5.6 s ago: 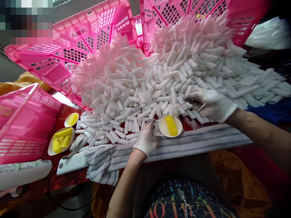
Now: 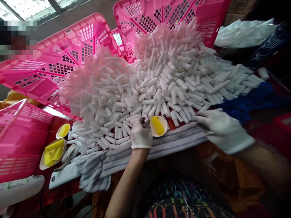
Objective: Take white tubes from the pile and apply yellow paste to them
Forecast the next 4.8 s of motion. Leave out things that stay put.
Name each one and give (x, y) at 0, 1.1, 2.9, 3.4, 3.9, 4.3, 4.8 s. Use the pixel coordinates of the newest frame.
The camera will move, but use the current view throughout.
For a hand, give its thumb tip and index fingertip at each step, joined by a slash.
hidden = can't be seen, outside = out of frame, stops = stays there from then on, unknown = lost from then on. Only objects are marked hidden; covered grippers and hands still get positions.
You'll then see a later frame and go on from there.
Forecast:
white tube: hidden (162, 122) (172, 129) (181, 145) hidden hidden hidden
white tube: hidden (141, 125) (157, 133) hidden hidden hidden hidden
white tube: hidden hidden (171, 122) (171, 122) (171, 122) (171, 122) (174, 116)
left hand: (150, 121)/(148, 120) (143, 125)/(140, 122) (164, 134)/(158, 129) (175, 132)/(174, 147) (124, 132)/(123, 129) (126, 142)/(126, 138) (119, 130)/(118, 128)
right hand: (200, 126)/(192, 122) (164, 121)/(162, 119) (172, 121)/(174, 123) (184, 138)/(184, 145) (192, 131)/(193, 130) (176, 124)/(176, 120) (177, 119)/(173, 115)

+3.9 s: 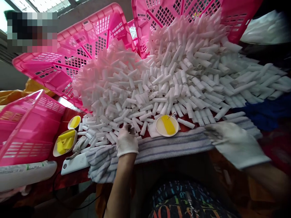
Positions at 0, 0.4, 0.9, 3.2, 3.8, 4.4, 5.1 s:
white tube: (186, 124) (186, 124) (189, 117) hidden (184, 125) (189, 131) hidden
left hand: (133, 129)/(132, 126) (134, 139)/(135, 135) (128, 126)/(127, 124) (126, 122)/(122, 119) (135, 131)/(134, 127) (176, 134)/(172, 130) (198, 144)/(199, 147)
right hand: (207, 134)/(206, 133) (187, 125)/(188, 121) (191, 120)/(185, 116) unknown

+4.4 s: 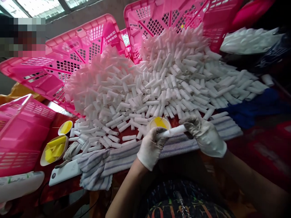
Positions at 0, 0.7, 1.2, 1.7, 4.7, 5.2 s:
left hand: (167, 134)/(164, 130) (188, 142)/(189, 145) (140, 128)/(137, 127) (136, 132)/(138, 128) (121, 129)/(123, 123) (124, 118)/(129, 112)

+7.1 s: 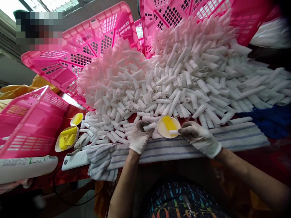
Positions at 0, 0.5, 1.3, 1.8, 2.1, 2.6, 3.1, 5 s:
white tube: (176, 132) (184, 130) (209, 155) hidden hidden hidden hidden hidden
white tube: (150, 127) (170, 133) hidden hidden hidden hidden hidden hidden
left hand: (154, 127)/(147, 124) (176, 135)/(174, 130) (204, 142)/(206, 156) (128, 118)/(131, 114) (126, 114)/(129, 108) (132, 118)/(132, 115) (137, 116)/(133, 113) unknown
right hand: (179, 134)/(179, 133) (190, 124)/(189, 122) (212, 148)/(206, 150) (154, 124)/(149, 126) unknown

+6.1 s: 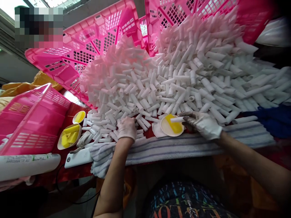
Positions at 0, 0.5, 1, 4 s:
white tube: (179, 119) (177, 125) (178, 129) hidden
white tube: hidden (145, 124) (154, 129) hidden
left hand: (133, 125)/(135, 123) (150, 122)/(148, 117) (157, 129)/(151, 127) (157, 126)/(154, 121)
right hand: (182, 118)/(180, 117) (182, 125)/(179, 121) (183, 130)/(180, 126) (181, 124)/(180, 120)

